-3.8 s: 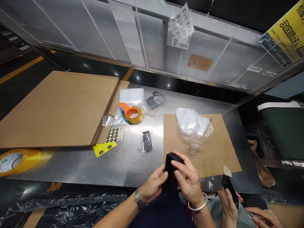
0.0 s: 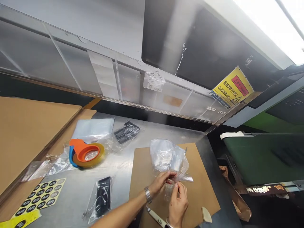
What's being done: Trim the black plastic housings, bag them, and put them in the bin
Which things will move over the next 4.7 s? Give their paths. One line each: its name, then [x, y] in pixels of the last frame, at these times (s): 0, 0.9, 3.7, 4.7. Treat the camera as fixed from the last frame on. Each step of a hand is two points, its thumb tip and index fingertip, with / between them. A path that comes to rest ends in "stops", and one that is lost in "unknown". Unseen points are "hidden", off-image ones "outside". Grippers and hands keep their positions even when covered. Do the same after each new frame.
black plastic housing: hidden outside outside [132, 225]
small clear plastic bag: [176, 163] outside [113, 225] [132, 216]
left hand: [171, 172]/[178, 175] [124, 221]/[134, 212] [109, 221]/[115, 211] [121, 227]/[125, 211]
right hand: [176, 185]/[174, 182] [149, 211]/[145, 215] outside outside/[141, 226]

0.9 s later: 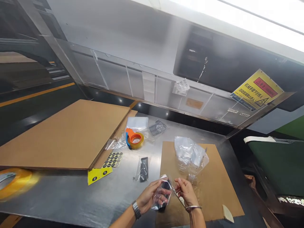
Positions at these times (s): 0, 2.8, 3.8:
black plastic housing: [164, 195] [157, 206] [165, 190]
small clear plastic bag: [162, 193] [151, 189] [164, 185]
left hand: [162, 180]/[167, 180] [149, 184]/[152, 180] [158, 189]/[159, 181]
right hand: [178, 179]/[174, 184] [162, 205]/[161, 209] [172, 195]/[170, 195]

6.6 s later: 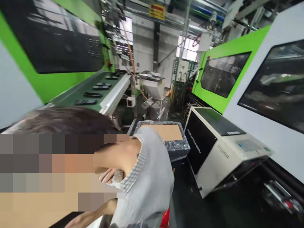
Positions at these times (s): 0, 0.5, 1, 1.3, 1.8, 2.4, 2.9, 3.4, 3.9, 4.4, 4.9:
black plastic housing: hidden hidden [206, 149] [197, 146] [179, 135] [158, 143] [157, 143] [157, 141] [157, 134] stops
bagged black plastic housing: hidden hidden [197, 151] [187, 148] [172, 144] [170, 143] [165, 143] [164, 142] [162, 141] [161, 140] [159, 139]
small clear plastic bag: hidden hidden [206, 149] [197, 146] [179, 135] [158, 143] [157, 143] [157, 141] [157, 134] stops

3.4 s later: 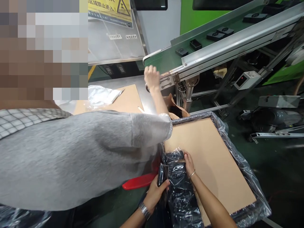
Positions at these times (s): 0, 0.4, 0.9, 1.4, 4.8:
bagged black plastic housing: [162, 175] [167, 169] [174, 166] [176, 161] hidden
left hand: [170, 179]/[168, 180] [173, 179]/[170, 170] [171, 169]/[171, 167] [182, 171]/[180, 167] unknown
right hand: [186, 155]/[184, 151] [176, 166]/[176, 155] [176, 176]/[174, 165] [183, 166]/[179, 156] [84, 110]/[87, 108]

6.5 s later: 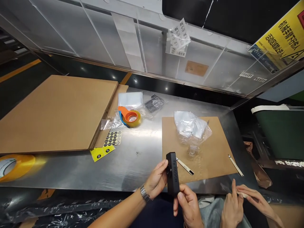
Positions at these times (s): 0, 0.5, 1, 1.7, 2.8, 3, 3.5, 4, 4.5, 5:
black plastic housing: [173, 174] [173, 174] [172, 171] [171, 171] [175, 190] [184, 187] [185, 188] [185, 191] [184, 193] [184, 194]
left hand: [170, 160]/[174, 162] [170, 162]/[173, 164] [167, 160]/[170, 155] [166, 160]/[169, 155] [176, 176]/[184, 189] [172, 186]/[181, 182] [172, 198]/[180, 182] [173, 202]/[181, 188] [175, 201]/[180, 189] [177, 193]/[181, 189]
right hand: [178, 194]/[173, 195] [174, 198]/[172, 193] [177, 182]/[176, 188] [176, 184]/[175, 187] [189, 172]/[184, 170] [198, 174]/[194, 173] [199, 177]/[194, 173] [199, 179]/[194, 175] [196, 181]/[192, 177] [198, 179]/[193, 176]

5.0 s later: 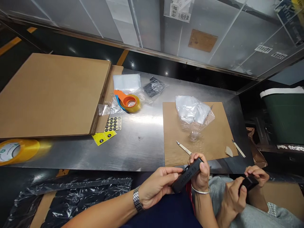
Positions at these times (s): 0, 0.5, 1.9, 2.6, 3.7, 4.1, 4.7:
black plastic housing: [187, 175] [188, 173] [183, 169] [178, 165] [171, 164] stops
left hand: [180, 175]/[184, 171] [183, 186]/[188, 172] [177, 192]/[180, 167] [179, 176]/[179, 154] [165, 158]/[176, 161] stops
right hand: [201, 163]/[196, 160] [219, 153]/[221, 150] [199, 158]/[192, 146] [180, 172]/[190, 148] [184, 151]/[185, 143] [183, 151]/[183, 146] [183, 151]/[183, 147]

